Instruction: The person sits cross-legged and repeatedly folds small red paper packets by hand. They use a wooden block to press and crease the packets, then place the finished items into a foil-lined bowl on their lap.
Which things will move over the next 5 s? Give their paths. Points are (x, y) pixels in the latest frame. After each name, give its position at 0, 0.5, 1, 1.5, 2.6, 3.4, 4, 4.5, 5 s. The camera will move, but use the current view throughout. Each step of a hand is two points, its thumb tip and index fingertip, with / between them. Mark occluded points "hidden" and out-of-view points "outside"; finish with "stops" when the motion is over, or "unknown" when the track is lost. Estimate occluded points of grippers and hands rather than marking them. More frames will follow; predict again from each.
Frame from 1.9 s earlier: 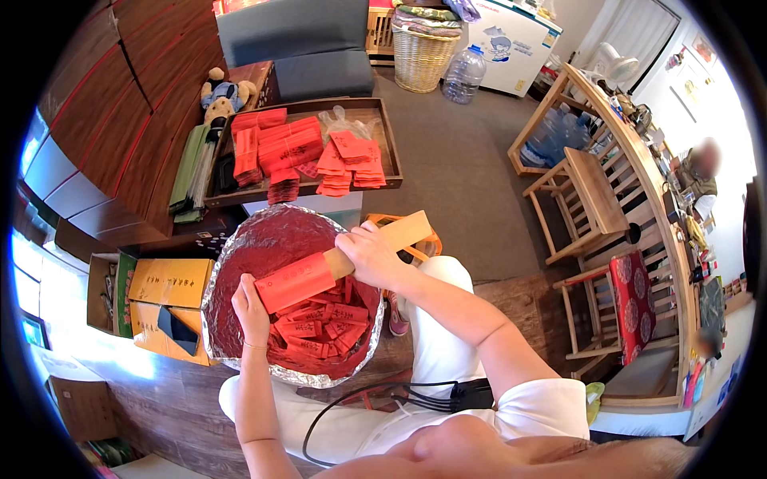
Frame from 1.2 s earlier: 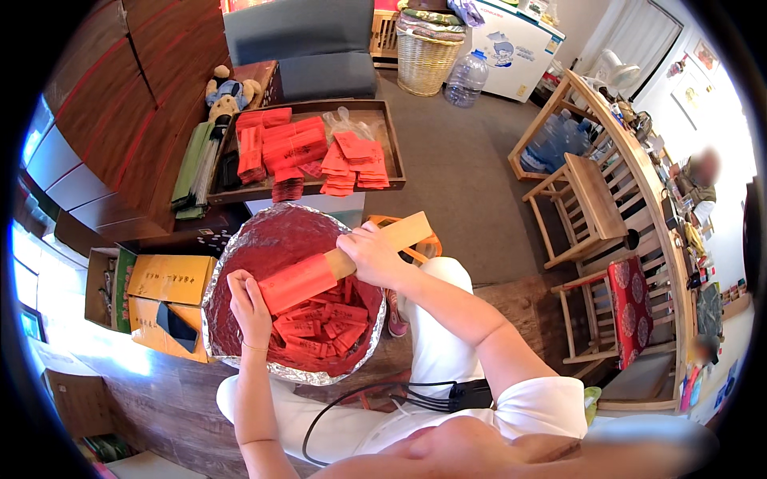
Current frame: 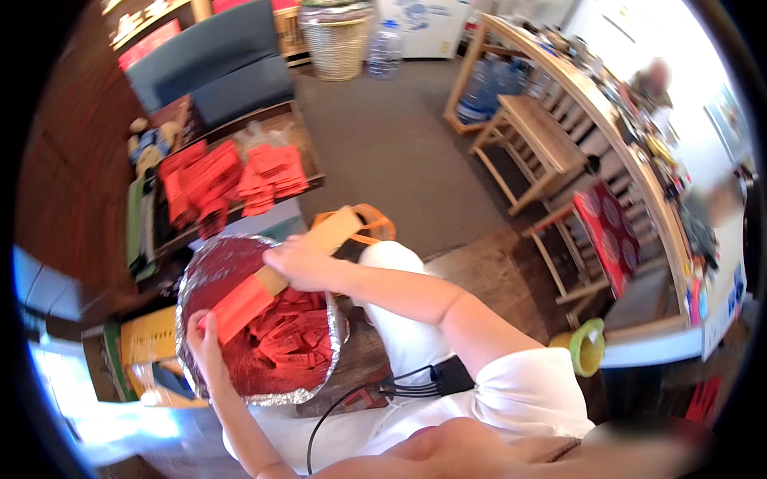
wooden block: (285, 271) (275, 274) (281, 274) (287, 271) (250, 309) (241, 316) (232, 315) (234, 324) (234, 305)
left hand: (209, 314)/(209, 314) (229, 321)/(215, 311) (227, 329)/(215, 318) (240, 349)/(225, 326) (198, 320)/(202, 334) (198, 315)/(213, 332) (201, 315)/(216, 332) (232, 341)/(217, 332) (195, 306)/(209, 315)
right hand: (287, 271)/(278, 262) (292, 264)/(282, 257) (291, 273)/(284, 264) (287, 285)/(276, 264) (290, 284)/(270, 276) (291, 282)/(276, 273) (286, 272)/(273, 266) (296, 282)/(277, 274) (295, 264)/(279, 253)

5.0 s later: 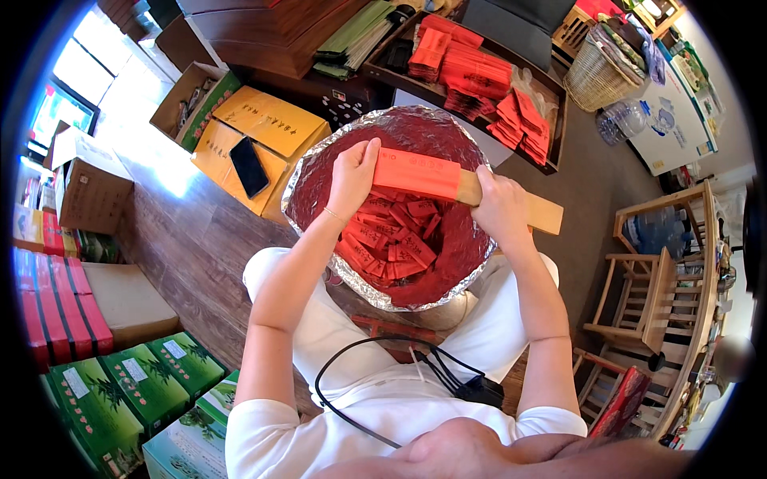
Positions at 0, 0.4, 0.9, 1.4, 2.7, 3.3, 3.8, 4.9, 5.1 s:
wooden block: (470, 188) (464, 198) (508, 170) (575, 132) (555, 127) stops
red paper packet: (416, 174) (405, 187) (349, 150) hidden hidden hidden hidden hidden hidden
red paper packet: hidden hidden hidden hidden (514, 83) (413, 161) (394, 163) (393, 147) (412, 156)
left hand: (375, 138)/(372, 157) (366, 145)/(372, 166) (296, 131)/(302, 151) (348, 177)/(328, 183) (372, 163)/(364, 150) (375, 154)/(374, 153) (424, 205)/(405, 190) (399, 181)/(396, 180) (419, 200)/(416, 192)
right hand: (482, 201)/(483, 181) (469, 205)/(471, 180) (508, 186)/(520, 172) (562, 133)/(574, 125) (540, 118)/(537, 116) (457, 173)/(445, 166) (429, 210)/(413, 173) (411, 213)/(407, 174) (413, 193)/(398, 179)

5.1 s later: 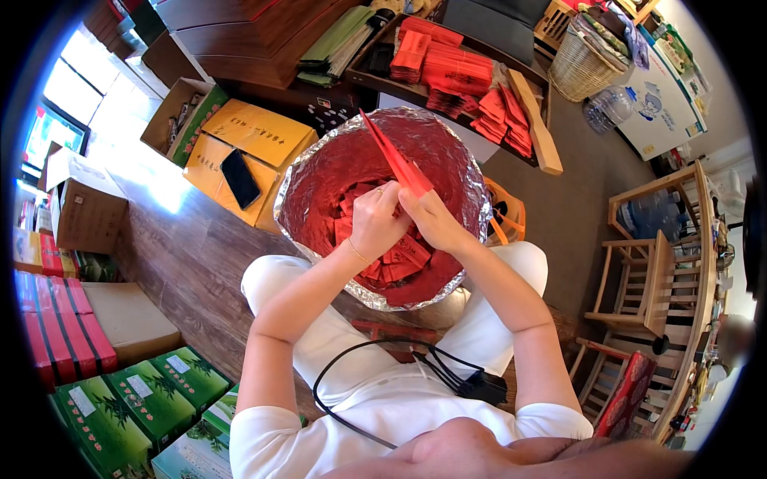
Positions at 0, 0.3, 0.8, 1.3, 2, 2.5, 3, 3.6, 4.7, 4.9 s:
wooden block: (536, 120) (536, 120) (536, 120) (536, 120) (536, 120) (536, 120) (536, 120) (540, 106) (454, 194) (452, 190)
red paper packet: (397, 158) (396, 159) (388, 161) (369, 171) (376, 162) (375, 166) (350, 169) (344, 158) (309, 160) (309, 159)
left hand: (407, 201)/(403, 193) (405, 204)/(403, 195) (327, 149)/(325, 121) (317, 141)/(329, 127) (318, 130)/(355, 101) (323, 136)/(348, 120) (299, 147)/(324, 131) (291, 144)/(307, 129) (250, 159)/(260, 139) (249, 159)/(262, 139)
right hand: (399, 194)/(385, 182) (395, 189)/(383, 176) (437, 168)/(399, 154) (376, 220)/(360, 176) (427, 183)/(386, 162) (384, 210)/(372, 176) (404, 223)/(386, 195) (533, 112)/(545, 108) (460, 210)/(464, 186) (457, 210)/(461, 186)

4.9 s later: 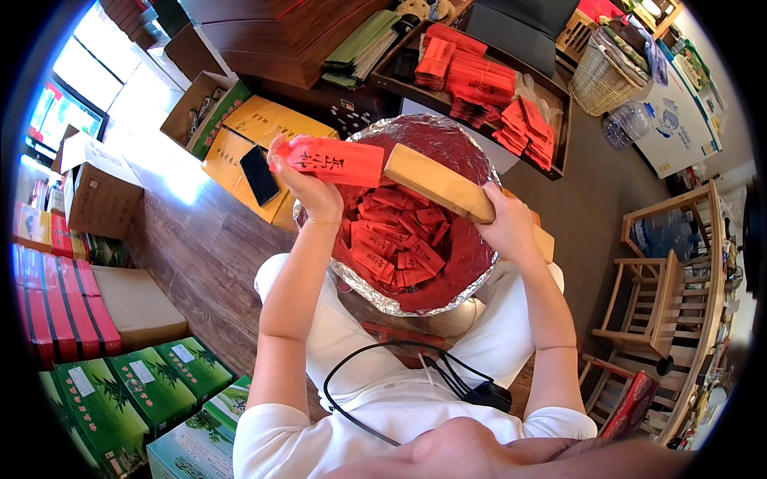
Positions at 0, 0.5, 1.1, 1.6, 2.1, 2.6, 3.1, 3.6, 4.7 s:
red paper packet: (332, 160) (417, 188) (423, 195) (422, 204) (423, 199) (421, 201) (422, 196) (419, 203) (412, 195)
left hand: (272, 157)/(285, 138) (365, 171)/(371, 150) (382, 162)/(370, 180) (384, 163)/(377, 186) (382, 164)/(373, 188) (378, 168)/(372, 192) (375, 163)/(376, 178) (390, 202)/(394, 182) (376, 161)/(372, 183)
right hand: (475, 220)/(481, 196) (468, 221)/(475, 199) (492, 213)/(488, 193) (479, 223)/(482, 202) (480, 221)/(482, 199) (480, 221)/(479, 197) (487, 213)/(483, 193) (491, 220)/(487, 202) (475, 218)/(474, 197)

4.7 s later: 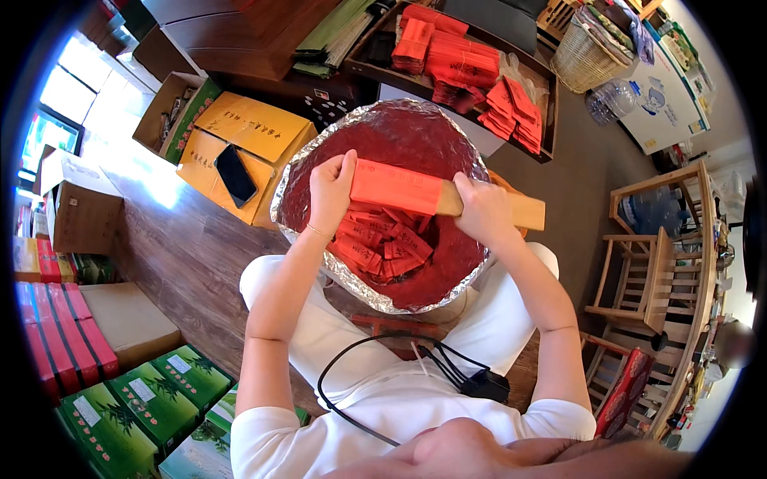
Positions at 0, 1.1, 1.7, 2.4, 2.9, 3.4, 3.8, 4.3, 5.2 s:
wooden block: (451, 199) (461, 188) (444, 192) (439, 195) (443, 187) (441, 192) (441, 193) (440, 192) (510, 170)
red paper packet: (395, 187) (409, 193) (399, 190) (395, 193) (398, 187) (394, 190) (394, 189) (390, 188) (351, 178)
left hand: (355, 154)/(352, 177) (383, 194)/(383, 166) (354, 155)/(360, 178) (348, 161)/(349, 188) (347, 158)/(356, 183) (347, 162)/(354, 186) (346, 157)/(355, 181) (346, 157)/(350, 184) (302, 146)/(319, 164)
right hand: (463, 206)/(461, 185) (479, 207)/(480, 191) (467, 201)/(470, 186) (459, 205)/(463, 190) (460, 205)/(463, 188) (460, 206)/(462, 187) (458, 205)/(463, 189) (459, 203)/(465, 187) (518, 185)/(527, 173)

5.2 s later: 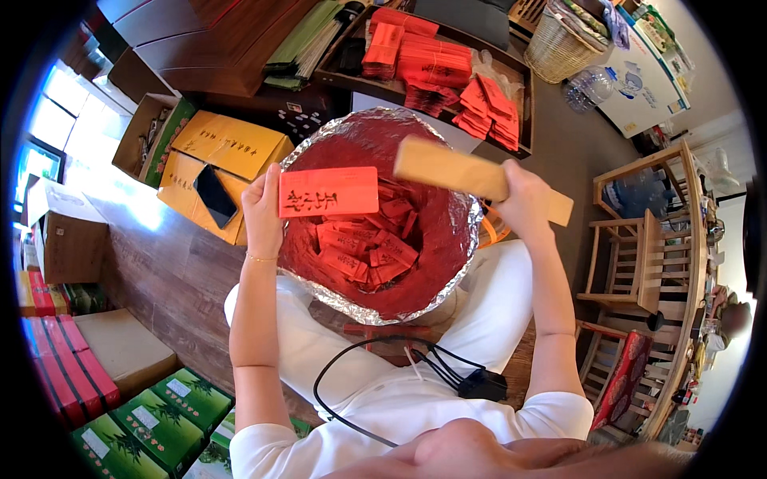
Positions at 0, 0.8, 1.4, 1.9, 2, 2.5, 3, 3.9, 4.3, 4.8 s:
wooden block: (485, 178) (522, 109) stops
red paper packet: hidden hidden (499, 94) (403, 160) (385, 171) (365, 189) (364, 186) (373, 184) (382, 166) (346, 193)
left hand: (277, 164)/(295, 180) (354, 212)/(354, 198) (355, 211)/(356, 196) (393, 224)/(383, 213) (404, 228)/(389, 208) (391, 226)/(374, 205) (379, 211)/(377, 188) (388, 222)/(385, 209) (386, 218)/(380, 208) (278, 157)/(303, 134)
right hand: (498, 184)/(507, 171) (510, 103)/(519, 96) (496, 94)/(509, 97) (432, 171)/(440, 179) (408, 185)/(410, 190) (396, 206)/(380, 196) (400, 202)/(384, 190) (368, 224)/(359, 199) (377, 232)/(371, 193) (387, 226)/(353, 192)

